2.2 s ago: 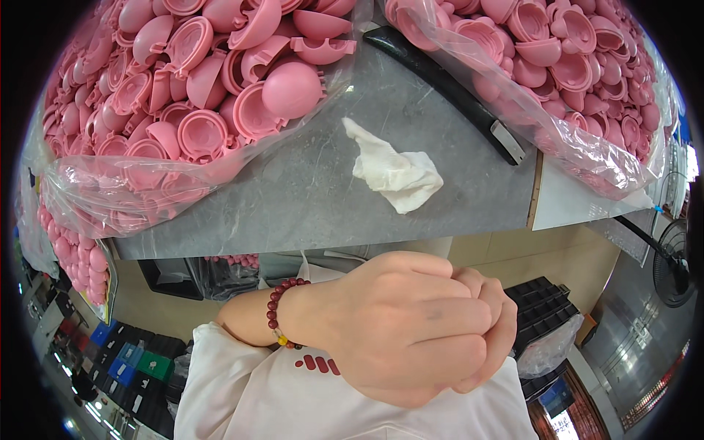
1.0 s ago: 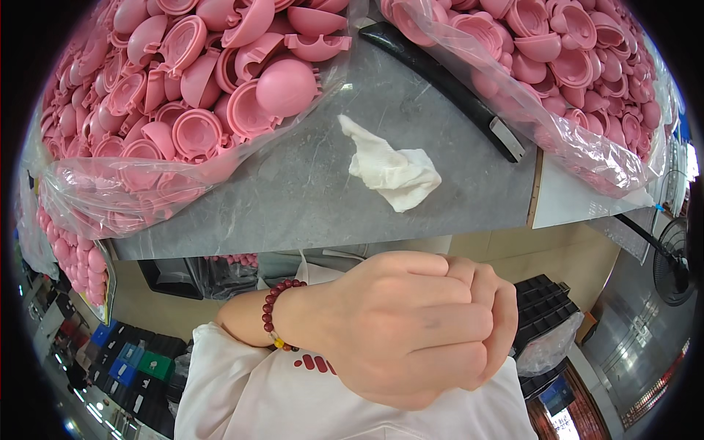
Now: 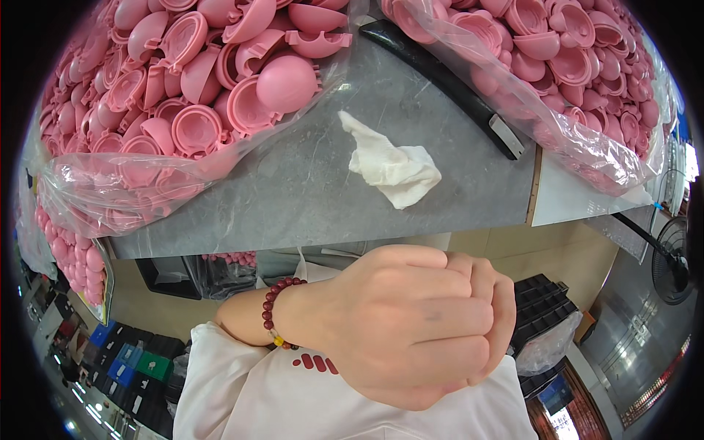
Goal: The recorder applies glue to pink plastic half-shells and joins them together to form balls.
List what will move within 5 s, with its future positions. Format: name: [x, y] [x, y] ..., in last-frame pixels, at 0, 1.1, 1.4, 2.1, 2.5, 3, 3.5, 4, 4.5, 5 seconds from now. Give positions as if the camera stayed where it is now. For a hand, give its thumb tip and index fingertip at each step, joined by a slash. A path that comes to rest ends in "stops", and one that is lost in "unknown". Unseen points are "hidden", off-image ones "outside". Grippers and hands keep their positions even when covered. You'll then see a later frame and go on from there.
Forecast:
left hand: [446, 336]/[434, 343] [435, 319]/[446, 321] [444, 321]/[453, 322] [443, 335]/[433, 331] [433, 344]/[415, 347] [425, 368]/[392, 352] [419, 370]/[407, 360] [423, 371]/[427, 371] [407, 367]/[396, 361] [420, 374]/[400, 364]
right hand: [471, 372]/[467, 381] [482, 354]/[480, 354] [475, 353]/[481, 356] [474, 347]/[468, 351] [444, 322]/[446, 337] [451, 337]/[434, 357] [479, 327]/[439, 359] [493, 324]/[462, 350] [447, 348]/[448, 359] [436, 354]/[470, 331]

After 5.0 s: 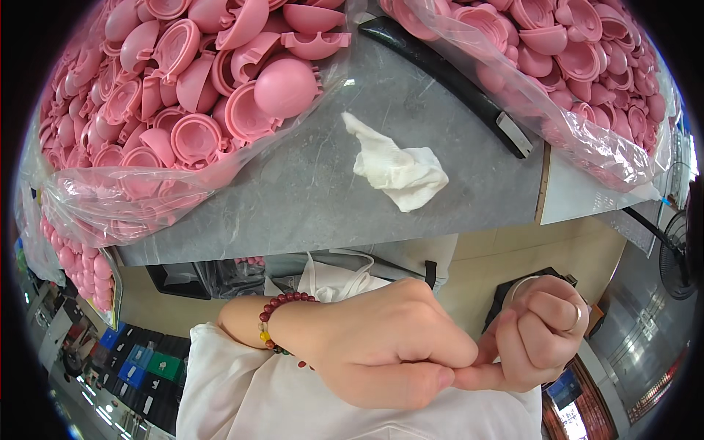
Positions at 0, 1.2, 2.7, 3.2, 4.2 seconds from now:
left hand: [427, 377]/[407, 367] [439, 379]/[432, 375] [441, 386]/[428, 379] [444, 387]/[426, 375] [436, 370]/[430, 374]
right hand: [444, 356]/[478, 334] [449, 368]/[449, 392] [454, 359]/[452, 393] [456, 351]/[455, 387] [448, 358]/[462, 389]

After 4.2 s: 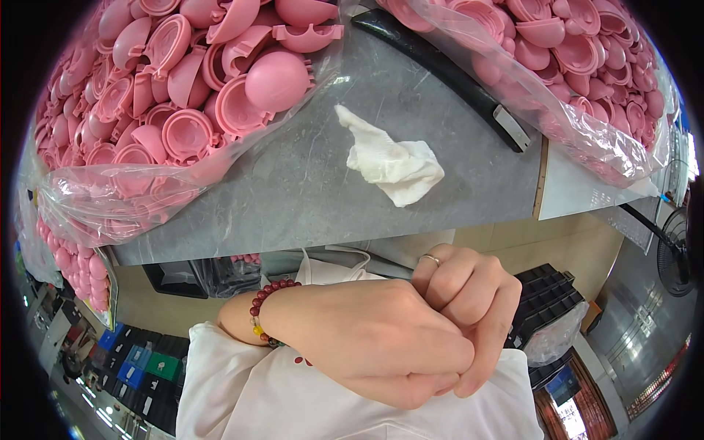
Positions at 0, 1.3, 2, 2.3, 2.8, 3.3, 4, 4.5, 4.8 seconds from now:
left hand: [432, 368]/[427, 373] [437, 380]/[422, 375] [451, 377]/[440, 378] [445, 377]/[436, 379] [422, 370]/[423, 373] [426, 377]/[424, 375] [449, 382]/[420, 367] [285, 138]/[226, 90] [180, 79]/[153, 56]
right hand: [445, 356]/[459, 387] [451, 348]/[458, 377] [448, 348]/[461, 379] [451, 346]/[461, 377] [424, 384]/[476, 327] [472, 332]/[441, 375] [460, 333]/[452, 354] [584, 267]/[572, 253] [615, 259]/[605, 262]

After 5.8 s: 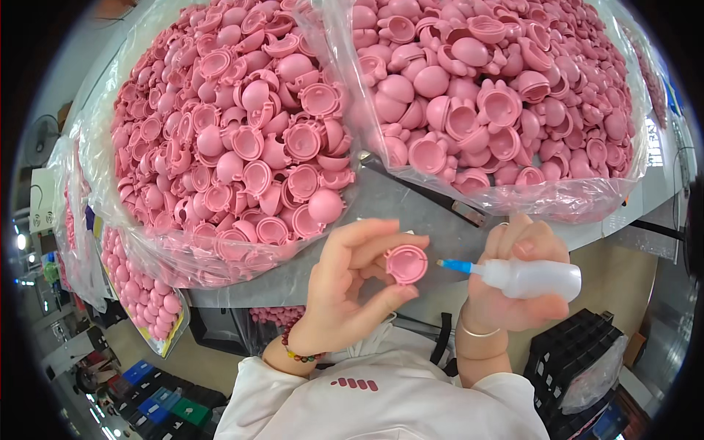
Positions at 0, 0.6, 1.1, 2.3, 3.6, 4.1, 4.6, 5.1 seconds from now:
white glue bottle with blue nozzle: [528, 279] [503, 282] [504, 280] [553, 297] [632, 208] stops
pink half-shell with rim tabs: [406, 264] [414, 266] [416, 266] [415, 269] [334, 335] [350, 277] [335, 257] [420, 276]
pink half-shell with ears: hidden hidden hidden hidden hidden [577, 233] [452, 256] [436, 274]
left hand: [413, 293]/[397, 237] [415, 295]/[406, 243] [415, 295]/[408, 244] [417, 292]/[410, 249] [299, 353]/[338, 299] [323, 303]/[333, 232] [309, 282]/[335, 207] [413, 302]/[413, 253]
right hand: [543, 317]/[516, 238] [544, 323]/[482, 257] [553, 331]/[484, 263] [586, 344]/[572, 281] [568, 136]/[570, 103] [563, 224]/[579, 196] [455, 276]/[462, 239] [430, 289]/[443, 251]

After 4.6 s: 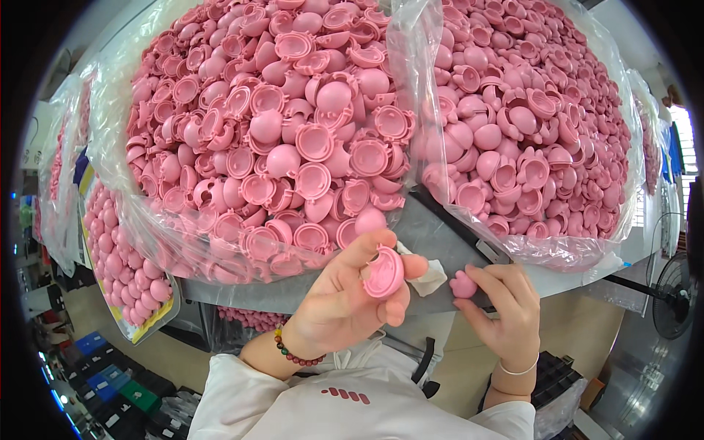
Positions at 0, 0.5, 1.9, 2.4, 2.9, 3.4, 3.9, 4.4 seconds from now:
white glue bottle with blue nozzle: [614, 264] [614, 264] [614, 264] [616, 258] [608, 308] [495, 277] [481, 288] [483, 285]
pink half-shell with rim tabs: [383, 273] [443, 299] [431, 315] [409, 302] [412, 297] [347, 329] hidden hidden
pink half-shell with ears: [463, 285] [459, 299] [444, 313] [410, 306] [413, 299] [351, 331] hidden hidden
left hand: [356, 293]/[387, 226] [433, 321]/[442, 278] [438, 347]/[448, 290] [376, 296]/[429, 291] [387, 303]/[431, 275] [346, 349]/[351, 293] [86, 243]/[78, 230] [174, 162]/[167, 144]
right hand: [461, 303]/[476, 271] [448, 311]/[471, 280] [585, 308]/[595, 306] [610, 254]/[615, 246] [610, 323]/[610, 278] [494, 293]/[486, 245] [473, 301]/[471, 256] [475, 296]/[472, 254]

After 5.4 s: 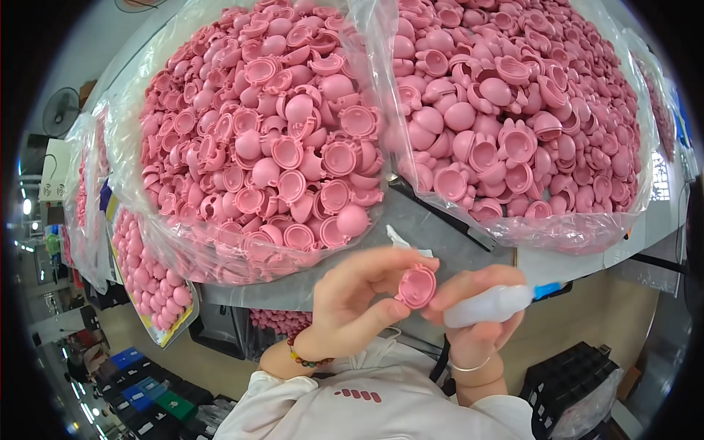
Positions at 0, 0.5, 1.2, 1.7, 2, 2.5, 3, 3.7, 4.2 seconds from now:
white glue bottle with blue nozzle: [493, 305] [526, 304] [512, 294] [515, 294] [512, 288] [559, 310] [640, 224] stops
pink half-shell with rim tabs: [417, 287] [415, 271] [417, 272] [417, 272] [411, 272] [407, 270] [391, 289] [368, 302] [388, 296]
left hand: [410, 313]/[416, 260] [402, 300]/[403, 241] [404, 303]/[401, 249] [406, 306]/[403, 252] [404, 306]/[396, 254] [392, 302]/[388, 243] [364, 301]/[387, 248] [344, 322]/[360, 267] [366, 317]/[374, 260]
right hand: [494, 335]/[479, 268] [538, 362]/[520, 265] [520, 379]/[485, 264] [516, 354]/[489, 247] [516, 332]/[491, 244] [566, 362]/[576, 287] [637, 224]/[649, 220] [640, 220]/[650, 222] [644, 226]/[658, 230]

